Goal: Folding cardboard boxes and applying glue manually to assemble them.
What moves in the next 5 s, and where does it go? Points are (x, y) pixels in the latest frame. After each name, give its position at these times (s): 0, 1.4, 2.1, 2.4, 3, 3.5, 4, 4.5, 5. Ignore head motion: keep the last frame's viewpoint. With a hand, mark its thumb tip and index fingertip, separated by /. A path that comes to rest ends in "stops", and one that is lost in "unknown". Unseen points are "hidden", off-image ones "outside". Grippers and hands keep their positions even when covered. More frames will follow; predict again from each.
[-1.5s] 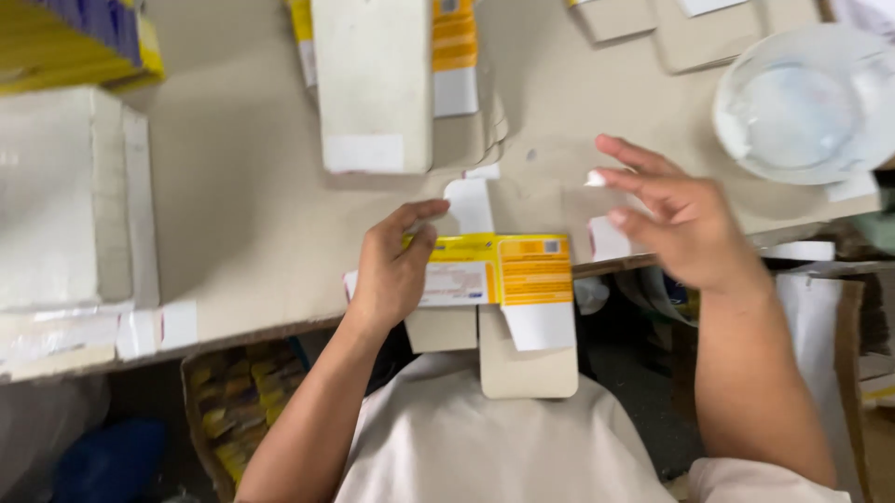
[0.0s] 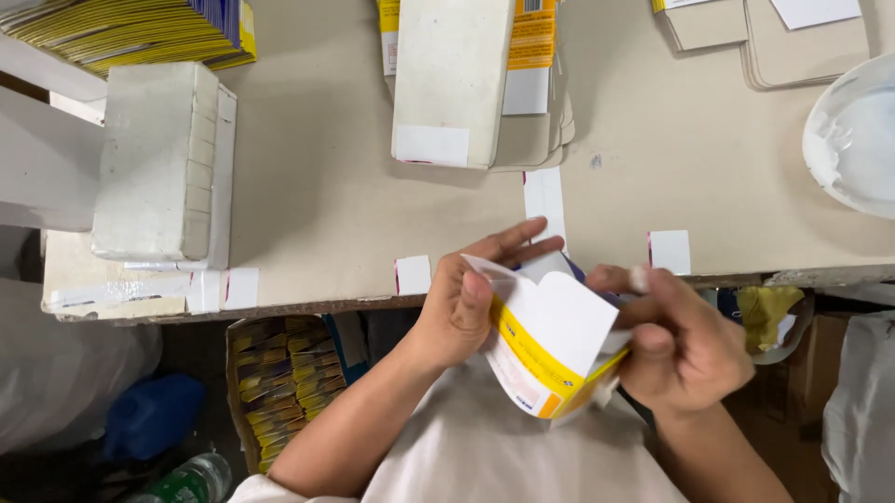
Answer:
yellow and orange carton: (548, 356) (562, 352) (586, 329) (579, 330) (594, 348) (611, 377) (597, 368) (588, 369) (608, 380)
left hand: (472, 292)/(541, 226) (475, 360)/(493, 338) (516, 383)/(554, 307) (533, 300)/(534, 234) (508, 332)/(570, 267) (551, 429)/(561, 318) (525, 328)/(543, 319) (525, 377)/(552, 264) (549, 437)/(578, 349)
right hand: (655, 332)/(665, 255) (625, 351)/(737, 307) (654, 318)/(765, 267) (652, 349)/(797, 337) (654, 373)/(811, 388) (697, 378)/(750, 345) (702, 371)/(809, 250) (758, 377)/(813, 306) (729, 399)/(752, 345)

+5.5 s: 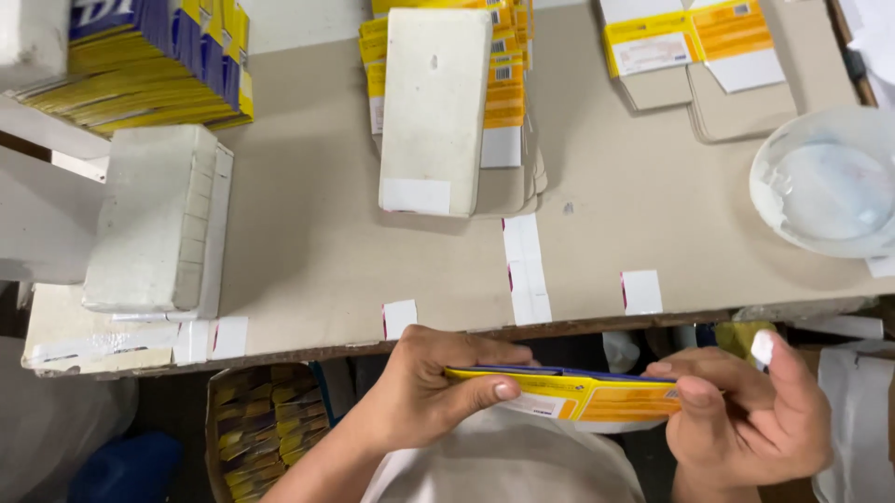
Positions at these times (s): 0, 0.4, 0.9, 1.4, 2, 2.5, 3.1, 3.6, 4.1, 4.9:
yellow and orange carton: (576, 395) (578, 353) (569, 96) (517, 83) stops
yellow and orange carton: (692, 42) (692, 42) (692, 42) (692, 42) outside (552, 275) (528, 314) (547, 314) (522, 329) (523, 331)
white rectangular weight block: (434, 112) (434, 112) (436, 102) (438, 110) (439, 101) (383, 124) stops
left hand: (513, 384)/(523, 354) (469, 290)/(495, 270) (480, 130)/(385, 55) (486, 143)/(396, 65) (472, 115)/(389, 57) (420, 271)/(419, 202) (434, 274)/(445, 256) (461, 271)/(472, 247) (466, 279)/(482, 264) (470, 296)/(474, 240)
right hand: (695, 372)/(771, 327) (662, 352)/(770, 294) (613, 64)/outside (600, 48)/outside (787, 16)/outside (599, 336)/(665, 233) (580, 289)/(608, 231) (595, 280)/(630, 220) (598, 291)/(585, 257) (552, 319)/(534, 283)

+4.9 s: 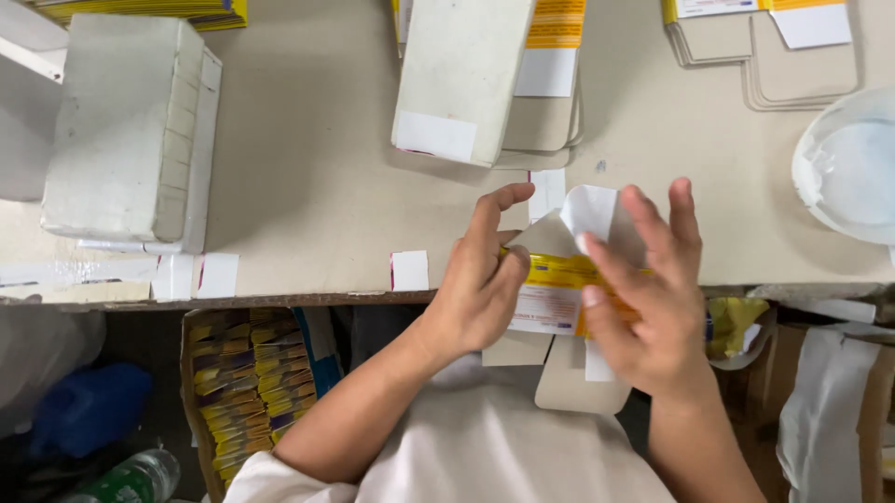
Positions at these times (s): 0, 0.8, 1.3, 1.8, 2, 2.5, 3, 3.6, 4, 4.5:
yellow and orange carton: (576, 296) (597, 364) (577, 340) (617, 357) (612, 331) (673, 51) (578, 19) stops
yellow and orange carton: (762, 17) (762, 17) (762, 17) (762, 17) (762, 17) (762, 17) (762, 17) outside (593, 207) (521, 283)
white rectangular weight block: (461, 63) (461, 63) (461, 63) (461, 63) (461, 63) (483, 24) (482, 33) (491, 41) (472, 35) (472, 35)
left hand: (510, 251)/(521, 188) (555, 344)/(573, 252) (528, 272)/(539, 245) (556, 323)/(586, 296) (546, 293)/(566, 285) (541, 72)/outside (539, 73)/outside (540, 61)/outside (511, 193)/(508, 134) (440, 229)/(449, 234)
right hand: (597, 286)/(589, 245) (699, 366)/(759, 300) (686, 393)/(790, 386) (743, 342)/(843, 322) (699, 342)/(815, 265) (725, 50)/outside outside outside (634, 263)/(730, 167) (591, 278)/(600, 220)

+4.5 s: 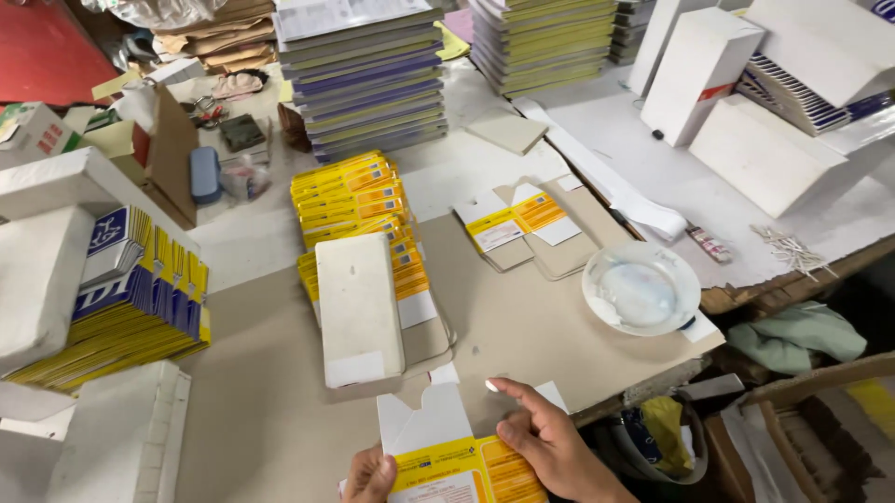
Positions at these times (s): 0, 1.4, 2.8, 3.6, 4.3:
yellow and orange carton: (473, 468) (476, 458) (496, 459) (617, 483) (579, 491)
left hand: (397, 453)/(407, 454) (415, 433)/(430, 420) (427, 433)/(436, 397) (538, 439)/(540, 355) (490, 452)/(510, 368)
right hand: (497, 431)/(489, 388) (619, 336)/(617, 304) (540, 419)/(522, 390) (615, 461)/(607, 420) (634, 464)/(643, 412)

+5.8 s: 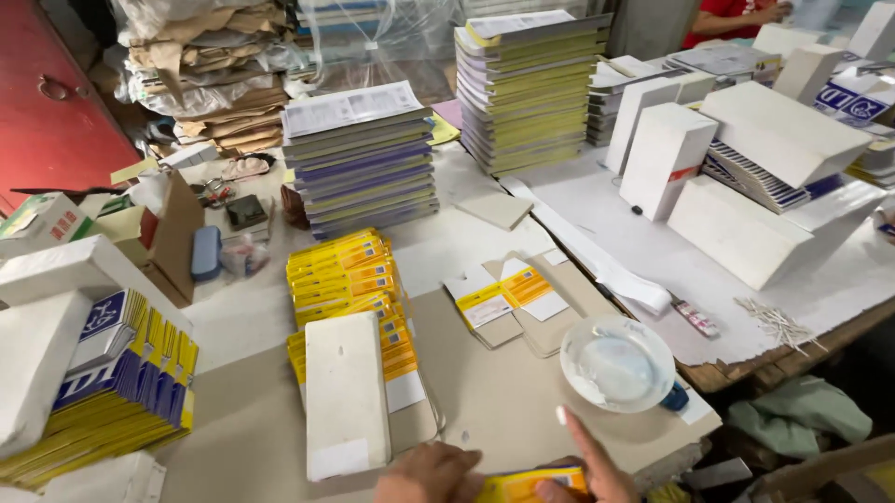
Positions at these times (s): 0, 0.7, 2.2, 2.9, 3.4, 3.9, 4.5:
yellow and orange carton: (531, 488) (488, 438) (390, 344) stops
yellow and orange carton: (503, 296) (503, 296) (525, 292) (459, 257) outside outside outside
left hand: (480, 475)/(472, 464) (407, 377)/(362, 364) (410, 367)/(369, 336) (387, 378)/(354, 333) outside outside outside
right hand: (548, 488)/(566, 416) (532, 410)/(562, 343) (539, 286)/(555, 222) (489, 294)/(521, 213) outside outside/(505, 489) (623, 430)/(637, 390)

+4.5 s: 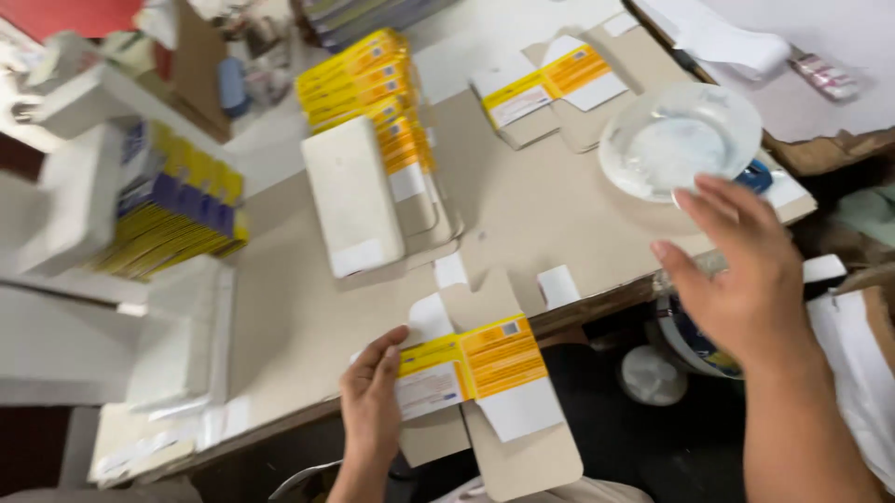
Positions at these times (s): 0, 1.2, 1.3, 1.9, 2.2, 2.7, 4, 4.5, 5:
yellow and orange carton: (464, 369) (487, 322) (480, 323) (478, 327) (479, 332) (452, 386) (450, 440) (491, 367) (437, 161)
white rectangular weight block: (352, 196) (352, 196) (352, 196) (352, 196) (352, 196) (352, 196) (352, 196) (352, 196) (382, 218)
left hand: (398, 348)/(410, 328) (430, 302)/(437, 286) (429, 300)/(435, 284) (429, 301)/(435, 285) (429, 307)/(434, 286) (430, 359)/(425, 310) (427, 385)/(431, 333) (453, 340)/(476, 330) (424, 224)/(341, 185)
right hand: (656, 237)/(683, 190) (586, 260)/(566, 228) (555, 288)/(532, 252) (550, 287)/(525, 263) (547, 293)/(527, 269) (491, 364)/(463, 340) (542, 460)/(594, 478) (599, 318)/(680, 248) (491, 164)/(521, 88)

